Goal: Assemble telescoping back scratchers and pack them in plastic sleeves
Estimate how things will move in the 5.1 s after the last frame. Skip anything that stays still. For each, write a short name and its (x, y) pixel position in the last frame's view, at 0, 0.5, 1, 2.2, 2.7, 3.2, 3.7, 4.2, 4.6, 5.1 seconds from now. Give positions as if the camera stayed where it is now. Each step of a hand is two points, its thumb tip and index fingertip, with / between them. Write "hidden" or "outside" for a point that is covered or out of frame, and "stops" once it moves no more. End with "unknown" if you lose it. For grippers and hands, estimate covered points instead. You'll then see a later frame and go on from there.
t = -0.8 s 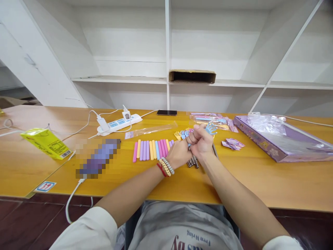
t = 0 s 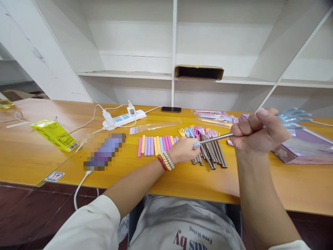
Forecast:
metal back scratcher with blue claw: (250, 131) (231, 123) hidden (208, 124) (210, 122) (196, 130) (187, 145) (216, 123) (217, 132) (214, 141)
light blue handle grip: (196, 144) (192, 140) (170, 128) (162, 138) (161, 146) (164, 144) stops
left hand: (202, 148)/(197, 153) (191, 141)/(191, 143) (178, 132)/(177, 139) (171, 126)/(163, 133) (165, 137)/(157, 137) (172, 120)/(173, 123) (167, 118)/(182, 128) (166, 113)/(165, 120) (156, 124)/(154, 127) (158, 128)/(157, 131)
right hand: (248, 116)/(260, 129) (209, 124)/(214, 134) (278, 113)/(288, 131) (208, 124)/(204, 125) (208, 123)/(205, 127) (197, 135)/(195, 133) (188, 146)/(187, 144) (211, 125)/(214, 131) (213, 131)/(215, 129) (212, 135)/(215, 141)

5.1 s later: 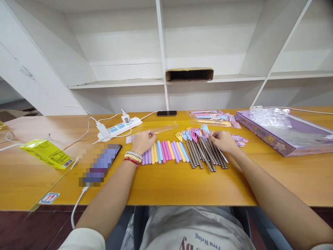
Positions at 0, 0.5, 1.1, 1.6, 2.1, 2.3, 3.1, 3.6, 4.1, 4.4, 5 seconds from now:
clear plastic sleeve: (158, 130) (158, 130) (158, 130) (152, 137) (158, 119) (197, 154) (183, 183) (166, 181) (167, 181) (180, 189) (189, 169)
small pink and purple label card: (129, 139) (129, 139) hidden hidden hidden (160, 126) (188, 140) (189, 144) (191, 149) (191, 146) (191, 138)
left hand: (155, 134)/(154, 137) (150, 135)/(149, 136) (145, 136)/(143, 134) (147, 137)/(145, 138) (146, 124)/(147, 123) (171, 138)/(173, 133) (193, 151)/(190, 136) (188, 147)/(188, 141) (188, 152)/(189, 147) (183, 149)/(187, 139) (186, 146)/(186, 141)
right hand: (210, 136)/(213, 142) (207, 137)/(210, 140) (206, 139)/(207, 136) (207, 137)/(208, 135) (211, 131)/(212, 133) (211, 131)/(207, 135) (192, 150)/(186, 137) (194, 146)/(192, 134) (192, 147)/(188, 144) (189, 150)/(185, 144) (196, 144)/(193, 135)

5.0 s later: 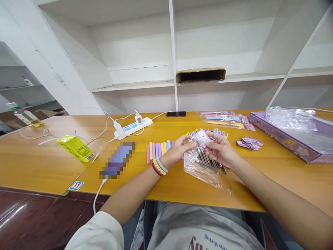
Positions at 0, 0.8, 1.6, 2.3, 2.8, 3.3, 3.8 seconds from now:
clear plastic sleeve: (200, 167) (180, 188) (174, 187) (176, 187) (172, 190) (178, 181) (177, 185)
small pink and purple label card: (202, 138) (199, 148) (195, 149) (197, 152) (218, 130) hidden hidden
left hand: (196, 145)/(196, 141) (199, 152)/(197, 154) (197, 153)/(195, 156) (197, 155)/(194, 158) (197, 156)/(190, 159) (193, 149)/(187, 155) (194, 149)/(188, 155)
right hand: (206, 144)/(203, 136) (198, 154)/(197, 143) (205, 150)/(199, 148) (206, 149)/(201, 150) (220, 131)/(220, 136) unknown

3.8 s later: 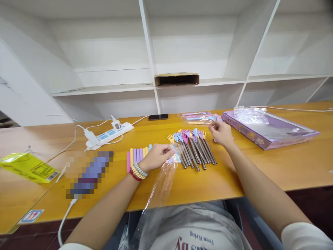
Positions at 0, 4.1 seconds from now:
left hand: (174, 152)/(169, 158) (159, 141)/(160, 141)
right hand: (210, 128)/(209, 128) (224, 113)/(232, 114)

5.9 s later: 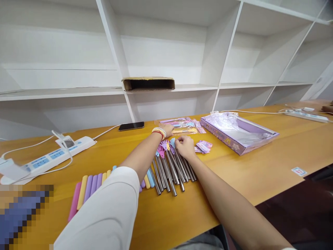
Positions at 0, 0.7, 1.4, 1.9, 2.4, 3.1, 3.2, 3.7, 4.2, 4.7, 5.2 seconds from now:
yellow back scratcher: (182, 131) (174, 127) (163, 170) (124, 153) (115, 158) (122, 161) (130, 159) (171, 131) (182, 122) (171, 141) (185, 128)
clear plastic sleeve with pink label: (185, 131) (179, 127) (157, 186) (120, 158) (108, 161) (111, 165) (117, 162) (88, 155) (109, 195) (139, 217) (130, 206)
left hand: (172, 135)/(172, 132) (158, 129)/(159, 128) (155, 174)/(157, 174) (136, 157)/(138, 162) (130, 156)/(132, 159) (132, 158)/(135, 159) (107, 151)/(113, 154) (68, 152)/(68, 153) (119, 166)/(121, 158) (152, 206)/(156, 192) (148, 196)/(144, 198)
right hand: (177, 140)/(176, 143) (181, 135)/(180, 137) (167, 145)/(172, 151) (153, 168)/(155, 165) (158, 165)/(156, 165) (155, 168)/(151, 163) (159, 162)/(156, 158) (188, 134)/(187, 134) (195, 131)/(193, 132) (166, 155)/(171, 156) (167, 149)/(179, 149)

